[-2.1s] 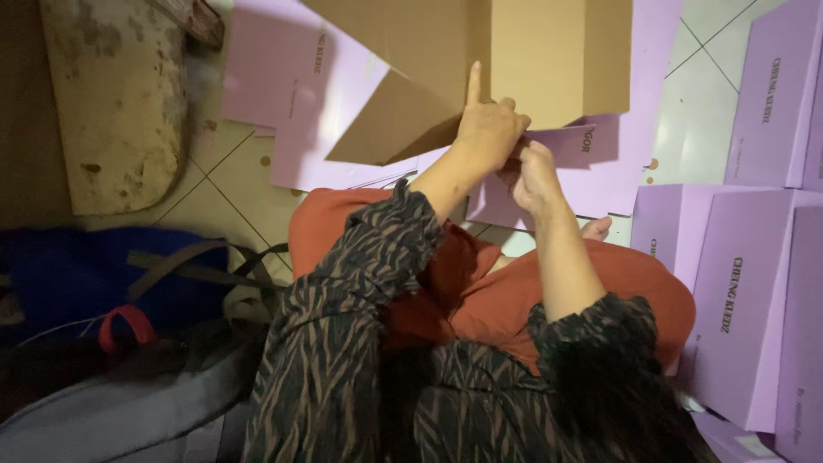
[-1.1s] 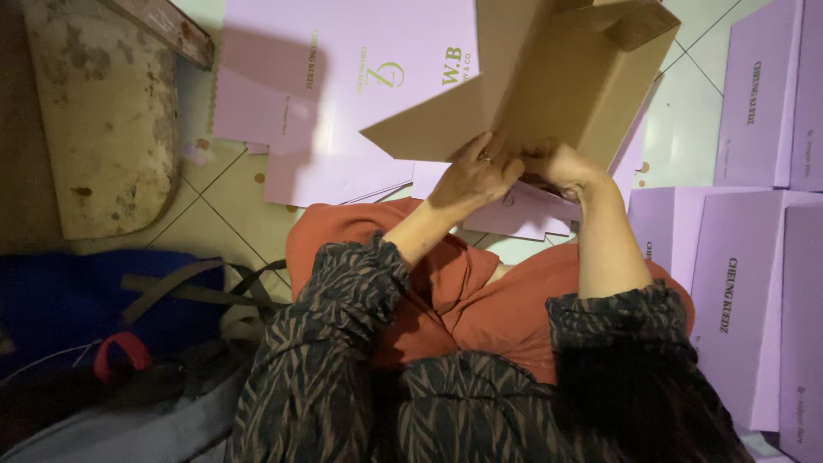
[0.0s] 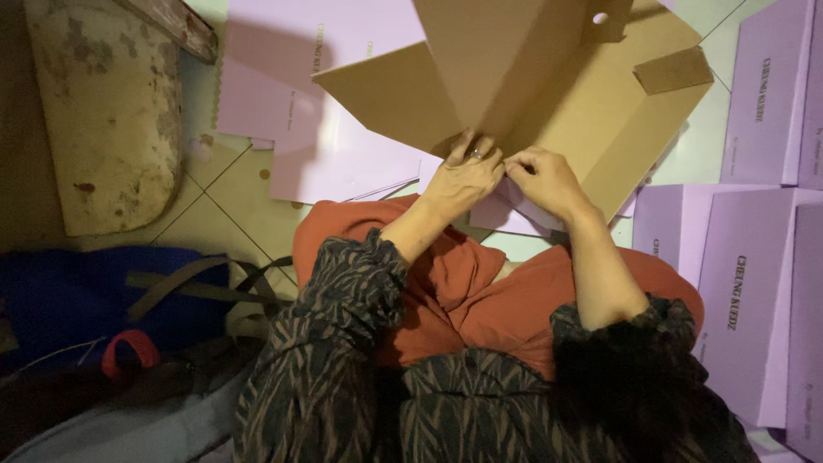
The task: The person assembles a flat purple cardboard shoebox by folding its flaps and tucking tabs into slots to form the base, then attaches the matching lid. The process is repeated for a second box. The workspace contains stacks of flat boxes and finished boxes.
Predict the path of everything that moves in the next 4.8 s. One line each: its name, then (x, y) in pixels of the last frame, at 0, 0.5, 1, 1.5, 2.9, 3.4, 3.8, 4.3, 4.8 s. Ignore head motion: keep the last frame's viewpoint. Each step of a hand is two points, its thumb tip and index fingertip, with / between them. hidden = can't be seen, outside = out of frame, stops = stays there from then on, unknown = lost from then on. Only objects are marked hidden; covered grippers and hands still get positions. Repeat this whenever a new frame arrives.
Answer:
purple cardboard shoebox with brown interior: (547, 96) (536, 93) (461, 70) (437, 74) (354, 70) (360, 68) (366, 73) (355, 78) (350, 83)
left hand: (490, 169)/(491, 162) (481, 163)/(485, 156) (450, 154)/(454, 148) (476, 158)/(498, 133) (456, 133)/(454, 139) (461, 129)/(449, 128) (457, 123)/(450, 122) (452, 114)/(445, 117) (447, 116)/(442, 122)
right hand: (514, 169)/(512, 164) (502, 177)/(510, 173) (563, 164)/(571, 118) (528, 172)/(540, 121) (460, 146)/(457, 155) (458, 141)/(454, 143) (455, 137)/(452, 140) (455, 142)/(455, 141) (454, 148)/(455, 148)

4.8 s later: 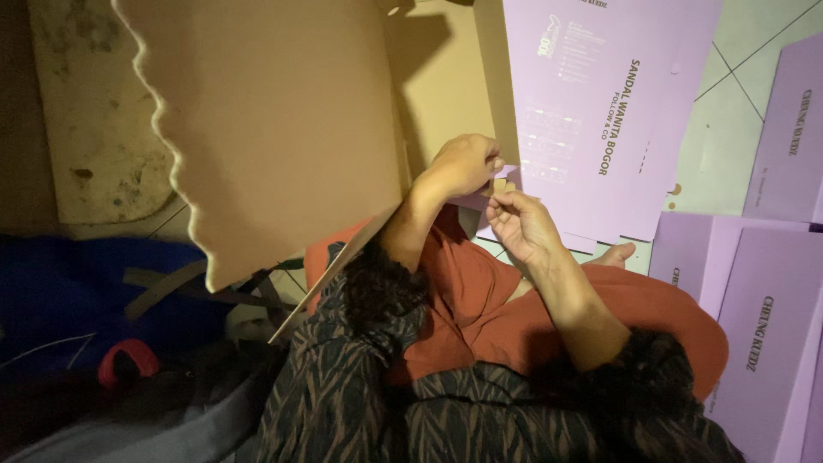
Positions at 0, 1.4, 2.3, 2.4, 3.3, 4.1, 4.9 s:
purple cardboard shoebox with brown interior: (386, 113) (399, 126) (590, 163) (559, 124) (574, 130) (572, 123) (535, 85)
left hand: (498, 161)/(491, 166) (505, 185)/(508, 178) (557, 243)/(568, 238) (526, 238)/(542, 231) (523, 234)/(527, 233) (520, 231)/(528, 225) (563, 207)/(586, 153)
right hand: (500, 194)/(501, 193) (504, 197)/(502, 203) (561, 244)/(560, 234) (543, 245)/(541, 241) (555, 229)/(551, 222) (526, 243)/(536, 225) (638, 185)/(651, 166)

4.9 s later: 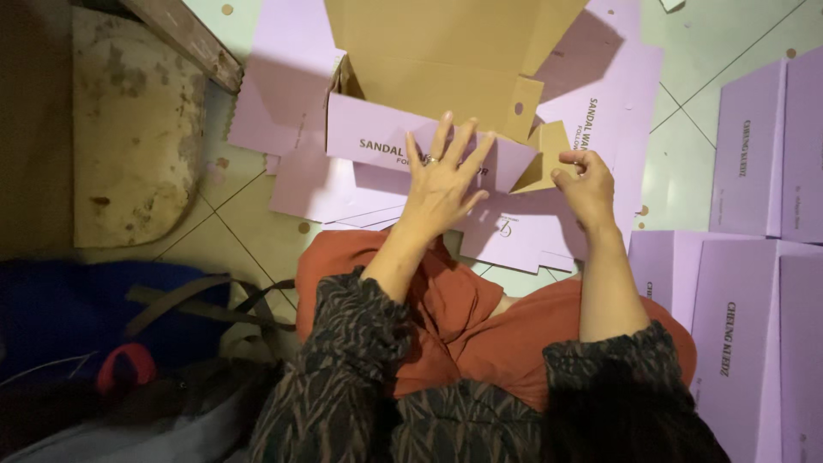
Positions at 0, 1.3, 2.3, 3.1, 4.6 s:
purple cardboard shoebox with brown interior: (444, 84) (476, 104) (471, 119) (464, 123) (461, 124)
left hand: (483, 186)/(490, 136) (501, 225)/(499, 202) (503, 212)/(492, 213) (495, 209)/(489, 213) (488, 211)/(484, 207)
right hand: (557, 173)/(567, 157) (536, 190)/(545, 171) (507, 213)/(509, 220) (506, 216)/(502, 226) (493, 216)/(492, 224)

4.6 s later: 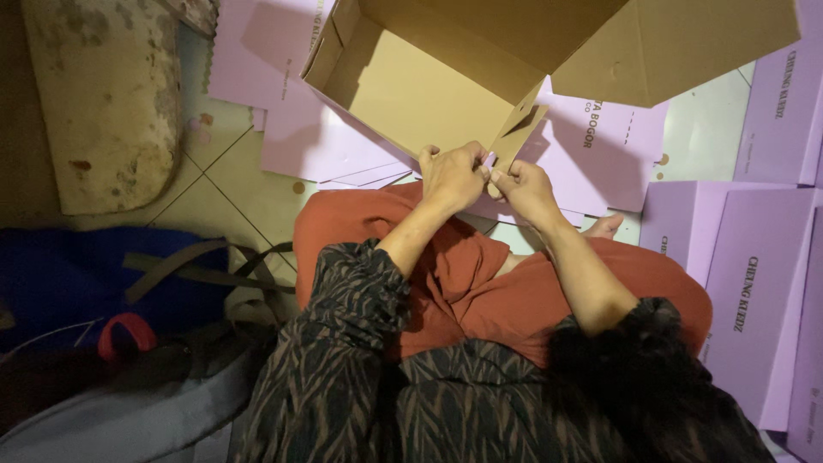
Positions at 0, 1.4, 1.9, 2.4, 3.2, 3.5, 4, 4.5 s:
purple cardboard shoebox with brown interior: (457, 64) (459, 54) (465, 55) (465, 46) (466, 58) stops
left hand: (487, 167)/(483, 163) (485, 163)/(483, 165) (493, 171)/(485, 173) (503, 164)/(487, 159) (504, 170)/(493, 172) (499, 166)/(489, 171) (506, 182)/(500, 175) (493, 170)/(493, 162)
right hand: (494, 173)/(492, 182) (497, 158)/(502, 185) (501, 169)/(503, 188) (503, 163)/(508, 178) (516, 163)/(513, 177) (510, 163)/(502, 171) (517, 166)/(513, 179) (511, 150)/(513, 175)

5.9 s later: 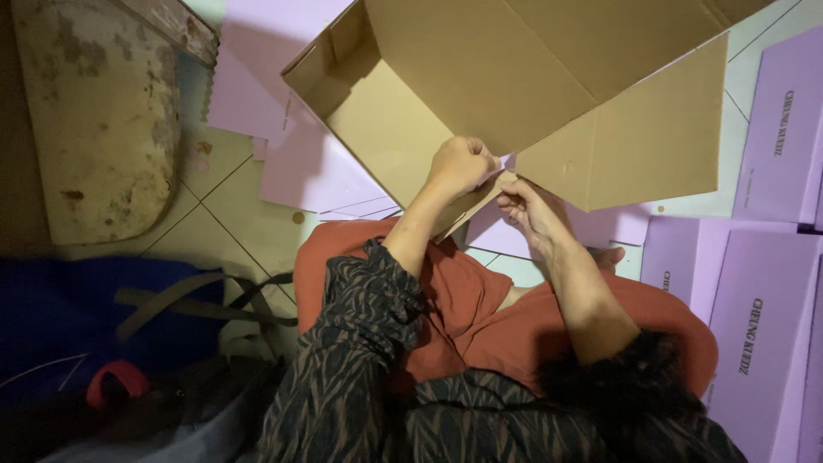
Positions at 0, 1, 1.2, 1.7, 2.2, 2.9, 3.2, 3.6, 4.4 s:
purple cardboard shoebox with brown interior: (444, 103) (426, 67) (423, 62) (433, 66) (436, 59) (437, 59) (435, 60) (442, 67) (457, 61)
left hand: (496, 162)/(487, 169) (491, 129)/(481, 141) (490, 125)/(478, 136) (492, 131)/(485, 136) (503, 113)/(495, 124) (508, 102)/(499, 119) (502, 111)/(495, 125) (504, 123)/(497, 131) (539, 102)/(531, 109)
right hand: (508, 185)/(504, 189) (496, 164)/(492, 165) (475, 174)/(481, 180) (500, 164)/(502, 153) (507, 160)/(502, 154) (518, 148)/(511, 138) (514, 148)/(503, 140) (522, 150)/(514, 146) (538, 132)/(527, 132)

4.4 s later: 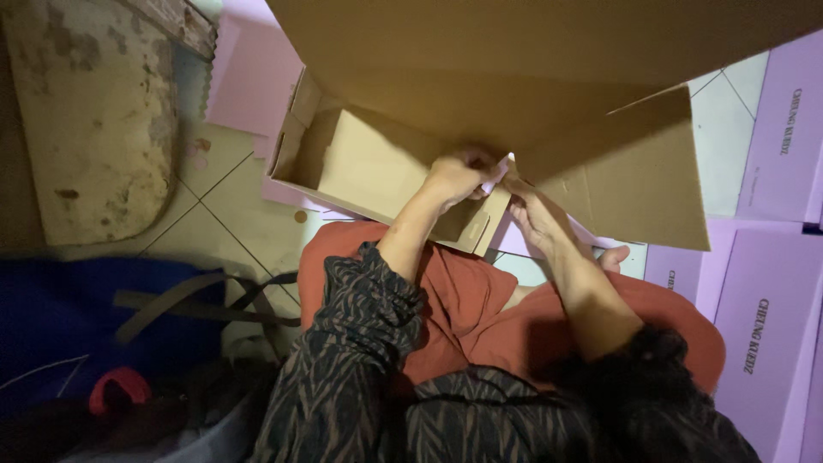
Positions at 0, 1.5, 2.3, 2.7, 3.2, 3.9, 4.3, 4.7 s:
purple cardboard shoebox with brown interior: (437, 122) (449, 115) (469, 114) (497, 85) (557, 77) (595, 135) (675, 204) (624, 313)
left hand: (504, 165)/(499, 167) (500, 175)/(502, 173) (533, 203)/(517, 182) (501, 184)/(507, 169) (519, 198)/(537, 184) (501, 101)/(450, 22) (565, 115)/(550, 92) (482, 248)/(489, 220)
right hand: (508, 179)/(500, 176) (524, 174)/(511, 181) (530, 170)/(521, 178) (597, 144)/(593, 143) (576, 169)/(575, 174) (773, 120)/(774, 116) outside outside

